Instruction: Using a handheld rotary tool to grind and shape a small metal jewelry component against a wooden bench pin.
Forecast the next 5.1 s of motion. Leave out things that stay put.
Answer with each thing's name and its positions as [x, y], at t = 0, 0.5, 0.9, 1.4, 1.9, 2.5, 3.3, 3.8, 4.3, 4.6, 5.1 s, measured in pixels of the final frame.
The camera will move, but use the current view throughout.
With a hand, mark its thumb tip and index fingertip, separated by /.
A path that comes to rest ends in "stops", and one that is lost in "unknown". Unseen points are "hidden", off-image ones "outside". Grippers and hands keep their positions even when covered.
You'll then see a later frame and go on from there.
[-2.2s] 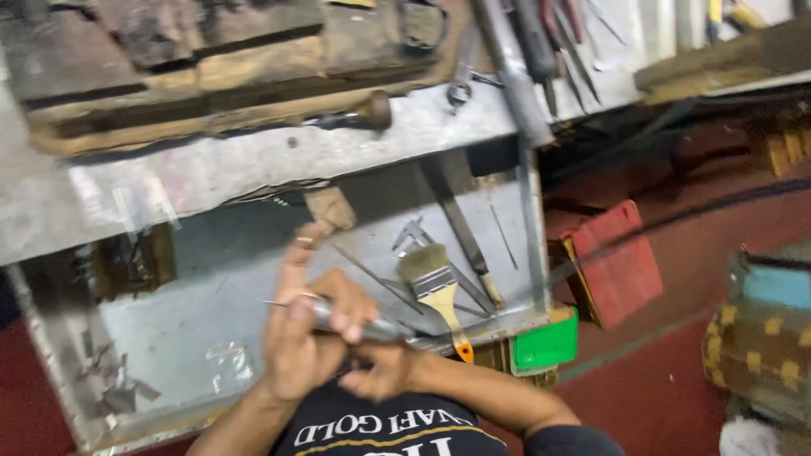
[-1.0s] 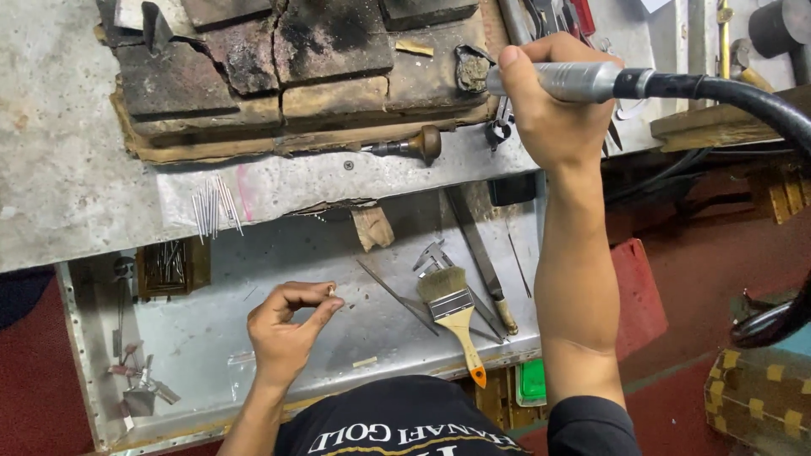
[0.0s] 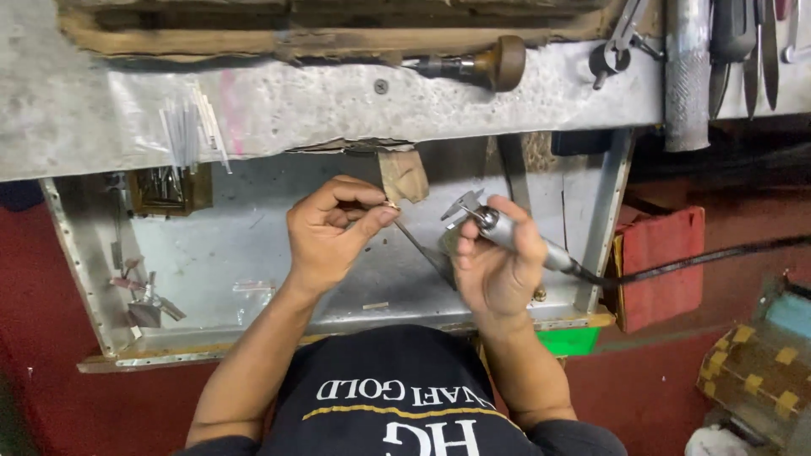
silver rotary tool handpiece: [522, 241] [519, 232] [525, 225] [522, 268] [493, 269] [488, 267] [485, 265] [483, 264] [489, 261] [489, 263] [488, 269]
small gold ring: [392, 205] [392, 206] [392, 205] [389, 204] [387, 201] [375, 205] [386, 198] [387, 200] [388, 198] [388, 198] [392, 204]
right hand: [530, 226]/[500, 198] [529, 224]/[495, 208] [538, 222]/[511, 191] [507, 262]/[496, 245] [445, 254]/[466, 235] [443, 248]/[464, 228] [429, 250]/[452, 231] [428, 250]/[452, 232] [425, 245]/[460, 231] [418, 249]/[459, 230] [435, 242]/[466, 240]

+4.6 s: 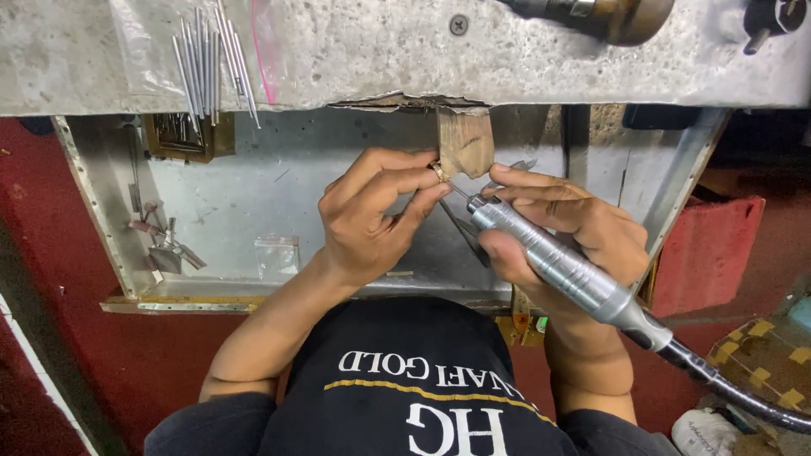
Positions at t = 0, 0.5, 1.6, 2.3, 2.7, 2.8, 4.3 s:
silver rotary tool handpiece: [561, 267] [558, 274] [549, 272] [541, 274] [538, 278] [535, 278] [523, 262]
small gold ring: [438, 171] [441, 177] [444, 176] [445, 177] [445, 175] [445, 175] [446, 249]
left hand: [447, 185]/[434, 173] [452, 191]/[431, 164] [457, 181]/[431, 171] [454, 181]/[431, 172] [457, 178]/[431, 170] [457, 178]/[430, 169] [458, 271]/[431, 228]
right hand: [475, 241]/[525, 222] [497, 235]/[532, 234] [494, 237]/[529, 230] [491, 238]/[527, 232] [475, 244]/[517, 228] [473, 245]/[514, 228] [481, 263]/[520, 212]

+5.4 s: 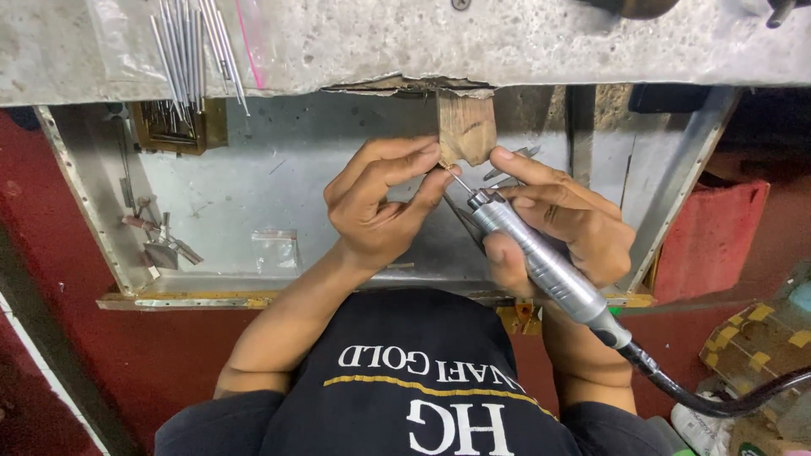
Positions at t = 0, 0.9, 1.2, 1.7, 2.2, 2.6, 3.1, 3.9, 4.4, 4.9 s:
silver rotary tool handpiece: [545, 263] [580, 249] [574, 251] [570, 252] [567, 251] [576, 248] [567, 256] [575, 250] [564, 263] [564, 263]
right hand: [495, 239]/[576, 209] [477, 219]/[526, 199] [480, 232]/[527, 209] [502, 226]/[537, 209] [491, 228]/[533, 208] [477, 222]/[527, 204] [491, 237]/[530, 214] [478, 230]/[527, 203] [459, 231]/[518, 213] [497, 239]/[544, 183]

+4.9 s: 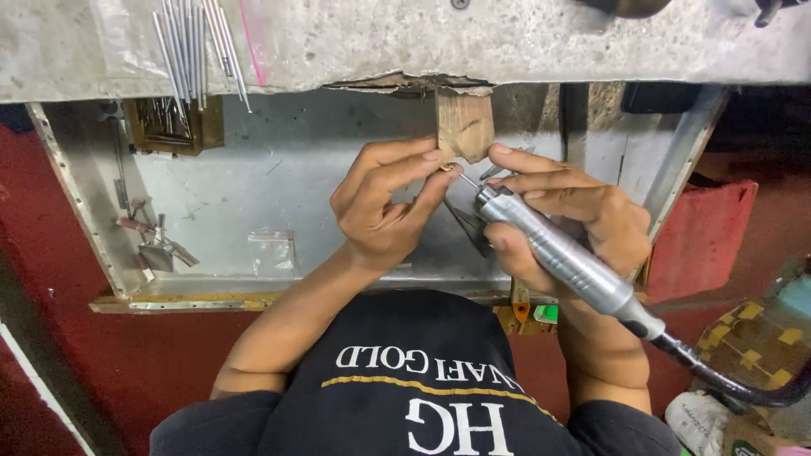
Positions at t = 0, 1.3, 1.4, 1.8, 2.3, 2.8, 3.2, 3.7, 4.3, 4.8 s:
left hand: [458, 167]/[433, 160] [453, 164]/[431, 157] [457, 164]/[431, 158] [451, 166]/[430, 158] [451, 167]/[432, 156] [454, 166]/[424, 142] [455, 165]/[425, 153] [452, 161]/[429, 152] stops
right hand: [496, 234]/[542, 179] [467, 234]/[524, 213] [478, 232]/[527, 210] [473, 234]/[525, 207] [458, 232]/[520, 213] [485, 239]/[529, 213] [475, 238]/[535, 183] [465, 236]/[514, 207] [474, 237]/[523, 212] [463, 228]/[511, 202]

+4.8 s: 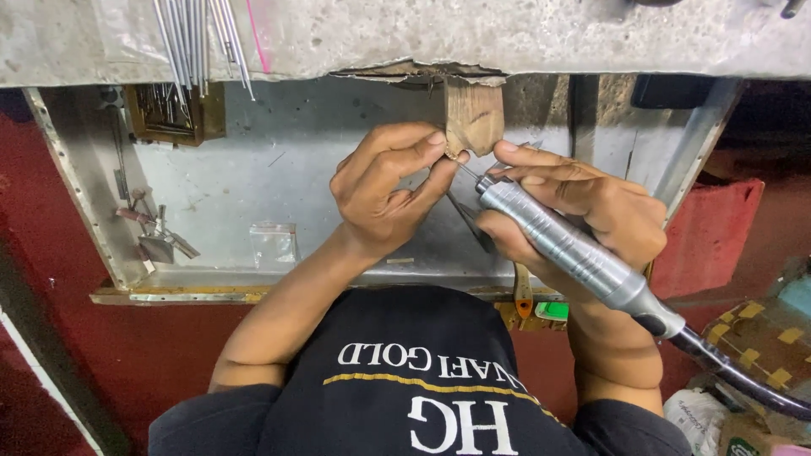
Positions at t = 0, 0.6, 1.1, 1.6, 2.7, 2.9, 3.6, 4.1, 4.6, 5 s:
right hand: [470, 223]/[520, 196] [459, 221]/[517, 200] [477, 231]/[519, 189] [471, 225]/[528, 203] [494, 221]/[538, 206] [487, 224]/[535, 200] [480, 224]/[529, 194] [475, 219]/[533, 195] [474, 213]/[526, 207] [501, 241]/[544, 195]

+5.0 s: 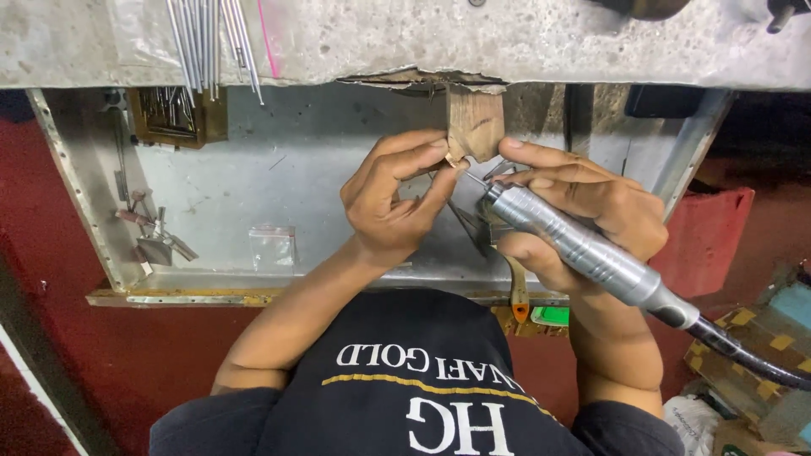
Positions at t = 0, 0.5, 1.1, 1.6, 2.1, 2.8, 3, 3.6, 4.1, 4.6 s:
silver rotary tool handpiece: [583, 250] [574, 247] [574, 246] [545, 277] [647, 230] [570, 129] stops
small gold ring: [454, 160] [455, 160] [456, 161] [454, 159] [446, 179] [421, 214] [415, 214] [412, 219] [416, 202] [421, 186]
paintbrush with orange-tipped wooden handle: [517, 279] [517, 279] [517, 279] [517, 279] [517, 279] [517, 279] [538, 291] hidden hidden outside
left hand: [463, 161]/[438, 149] [469, 160]/[443, 151] [464, 160]/[441, 149] [456, 160]/[440, 150] [459, 181]/[437, 165] [425, 226]/[415, 217] [414, 214]/[411, 206] [406, 216]/[410, 215] [404, 218]/[402, 219] [409, 184]/[421, 188]
right hand: [502, 243]/[543, 200] [493, 220]/[540, 203] [481, 223]/[537, 205] [451, 215]/[507, 213] [594, 201]/[608, 188] [525, 247]/[500, 215] [530, 268]/[488, 227] [498, 226]/[498, 207] [494, 275]/[477, 251] [423, 303]/[422, 277]

